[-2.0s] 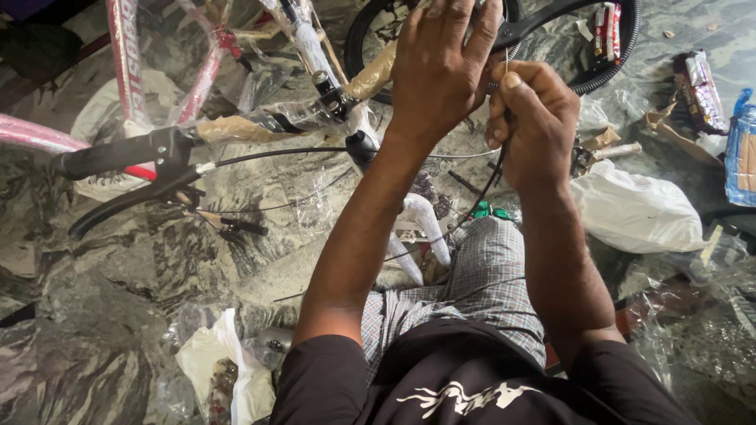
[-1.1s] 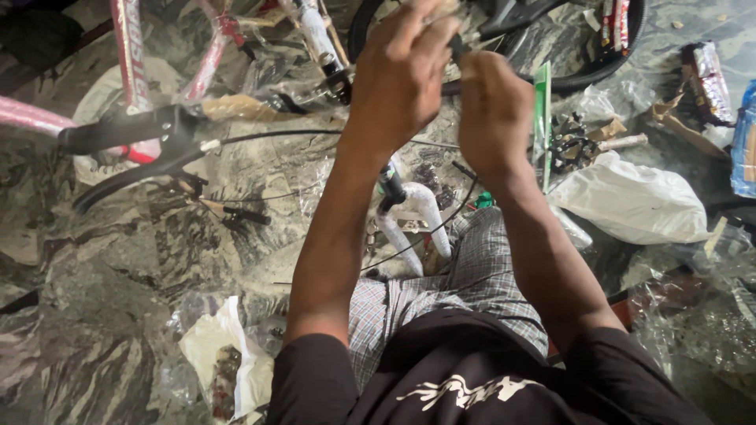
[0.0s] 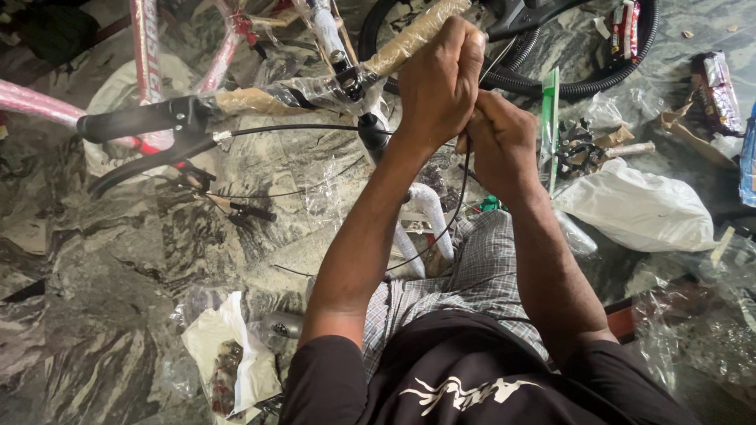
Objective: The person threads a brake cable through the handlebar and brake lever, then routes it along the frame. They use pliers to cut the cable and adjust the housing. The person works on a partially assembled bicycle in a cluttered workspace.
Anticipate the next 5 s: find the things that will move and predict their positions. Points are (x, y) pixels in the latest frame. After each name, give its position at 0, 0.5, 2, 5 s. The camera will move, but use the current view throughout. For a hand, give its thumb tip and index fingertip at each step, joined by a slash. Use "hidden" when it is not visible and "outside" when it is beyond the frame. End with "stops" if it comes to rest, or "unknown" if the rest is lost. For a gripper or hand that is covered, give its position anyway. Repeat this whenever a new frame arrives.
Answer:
thin silver brake wire: (496, 61) (493, 59) (492, 73) (492, 78)
left hand: (477, 34)/(473, 42) (470, 40)/(469, 34) (452, 39)/(466, 71) (471, 46)/(463, 51)

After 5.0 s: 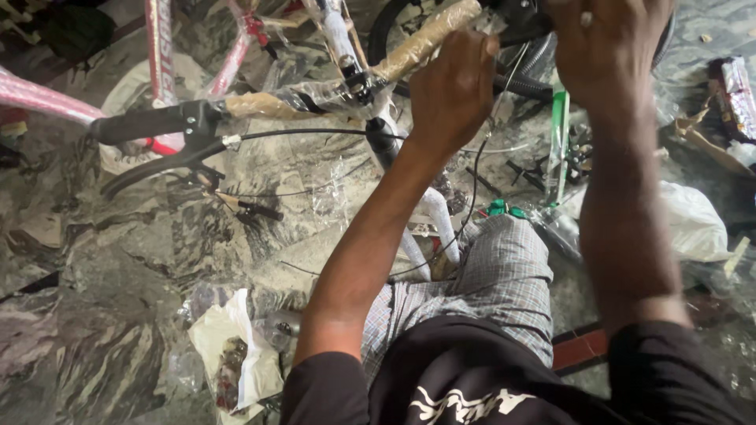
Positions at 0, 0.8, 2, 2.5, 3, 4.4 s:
partly assembled pink and white bicycle: hidden (350, 91) (359, 93) (358, 95) (358, 98) (358, 104)
thin silver brake wire: (510, 73) (490, 76) (547, 54) hidden hidden (577, 202)
black cable housing: (456, 236) (458, 237) (458, 250) (451, 255) (486, 275) (421, 277)
left hand: (490, 40)/(482, 45) (467, 34)/(472, 59) (510, 46)/(492, 12) unknown

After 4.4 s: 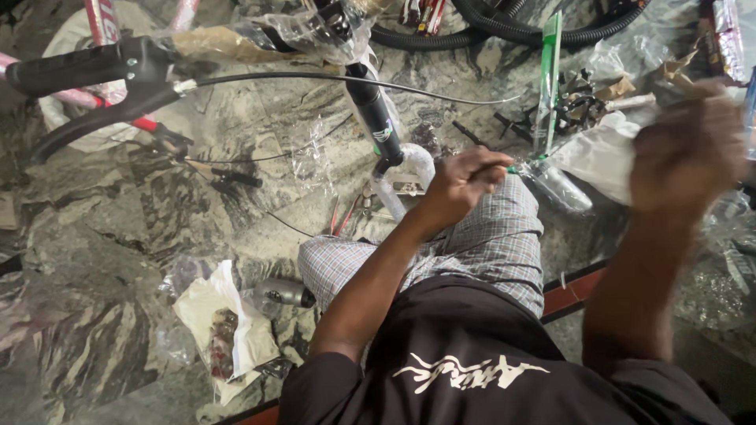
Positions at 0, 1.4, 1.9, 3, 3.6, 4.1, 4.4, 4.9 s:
partly assembled pink and white bicycle: (337, 24) (337, 24) (337, 24) (304, 35) (303, 49) (308, 49) (308, 47) (303, 54)
thin silver brake wire: (567, 151) (607, 133) (667, 101) (687, 60) (663, 12) (676, 10) (676, 11) (681, 7)
black cable housing: (408, 236) (393, 241) (381, 239) (346, 184) (349, 15) (335, 50) (332, 54) (329, 57)
left hand: (504, 171)/(511, 162) (511, 168)/(514, 157) (499, 166)/(502, 156) outside outside outside outside outside
right hand: (672, 120)/(663, 113) (574, 123)/(566, 121) (666, 105)/(653, 100) (587, 43)/(576, 28) outside outside outside outside

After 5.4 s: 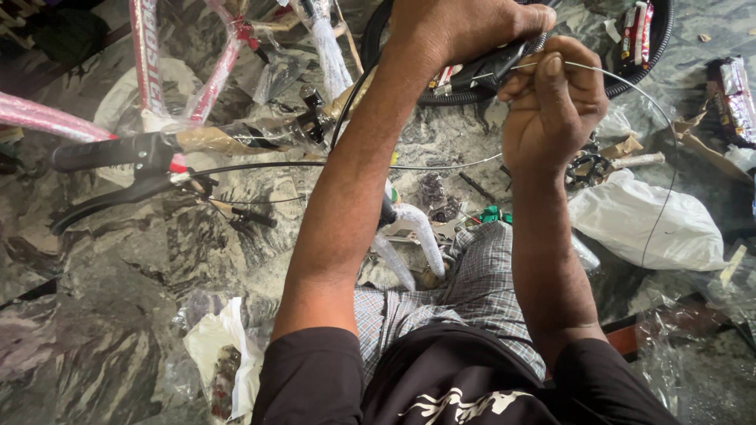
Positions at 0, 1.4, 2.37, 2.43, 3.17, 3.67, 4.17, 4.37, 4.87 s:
thin silver brake wire: (640, 91) (639, 95) (624, 111) (618, 105) (645, 89) (620, 94) (523, 61) (495, 63) (468, 81)
black cable housing: (338, 122) (338, 121) (339, 126) (339, 126) (352, 94) (337, 187) (300, 237) (278, 263) (321, 197)
left hand: (547, 20)/(524, 25) (545, 17)/(504, 28) (547, 13)/(510, 25) (545, 13)/(509, 24) (563, 19)/(506, 26) (463, 82)/(453, 71) (269, 258)/(270, 257) (250, 277)/(246, 275) (444, 118)/(426, 86)
right hand: (556, 60)/(554, 42) (556, 63)/(556, 43) (539, 70)/(531, 64) (535, 71)/(526, 70) (539, 58)/(510, 84) (569, 44)/(525, 78) (654, 24)/(598, 53) (647, 27)/(594, 58) (640, 47)/(576, 73)

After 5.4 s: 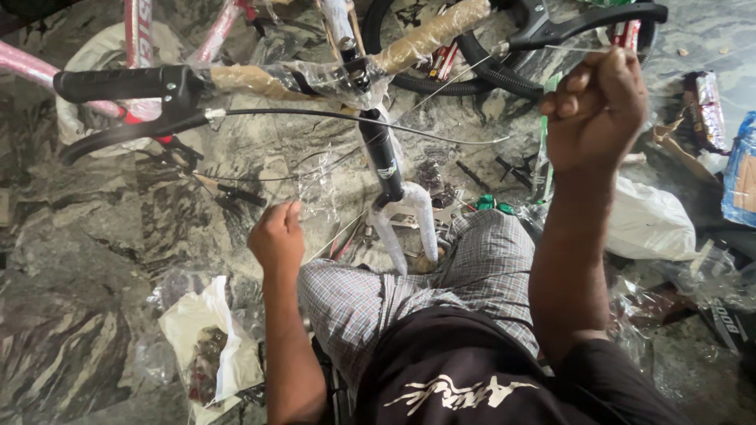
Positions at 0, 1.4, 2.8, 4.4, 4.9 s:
partly assembled pink and white bicycle: (357, 73) (350, 71) (350, 73) hidden (293, 86)
thin silver brake wire: (419, 104) (447, 66) (451, 65) (343, 115) (323, 126)
black cable housing: (325, 230) (352, 163) (357, 166) (317, 201) (293, 242)
left hand: (298, 200)/(295, 198) (507, 25)/(517, 52) (505, 36)/(526, 37) (357, 71)/(390, 77) (334, 90)/(372, 113)
right hand: (627, 56)/(599, 70) (550, 59)/(534, 64) (550, 60)/(522, 67) unknown

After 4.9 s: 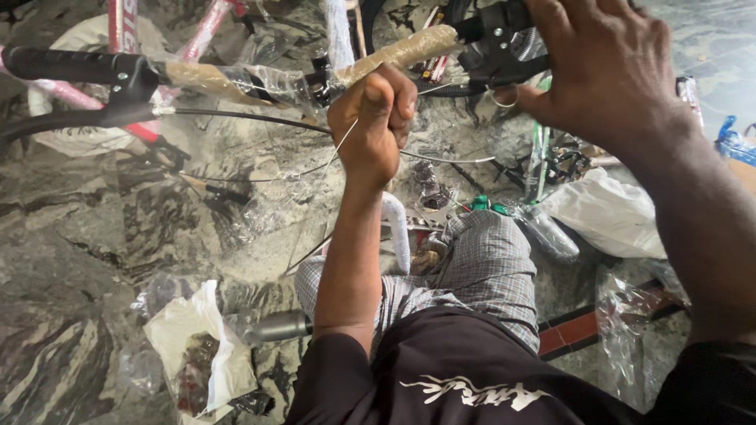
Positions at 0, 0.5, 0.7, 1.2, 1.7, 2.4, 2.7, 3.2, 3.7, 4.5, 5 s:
partly assembled pink and white bicycle: (321, 83) (345, 69) (347, 74) (357, 72) (401, 62) (374, 85) stops
thin silver brake wire: (352, 125) (306, 132) (307, 134) (310, 141) (372, 129) (415, 134) (430, 122) (425, 138) (408, 123) (433, 152) (447, 183)
black cable housing: (321, 246) (356, 200) (356, 206) (366, 225) (328, 270) (292, 324) (294, 331) (280, 321) (273, 312) (267, 326) (298, 316)
left hand: (372, 89)/(403, 114) (316, 85)/(351, 117) (319, 87)/(354, 123) (322, 113)/(356, 135) (402, 95)/(435, 115) (441, 261)/(446, 251) (442, 273)/(443, 266) (390, 236)/(390, 226) (402, 214)/(407, 211) (381, 251)/(380, 245) (398, 220)/(393, 219)
right hand: (508, 96)/outside (553, 95)/(568, 6) (575, 95)/(583, 24) (599, 86)/(596, 35) (600, 64)/(597, 33) (430, 210)/(423, 179) (361, 281)/(343, 276) (414, 198)/(402, 193) (417, 232)/(394, 209) (467, 178)/(464, 183) (468, 168)/(463, 170)

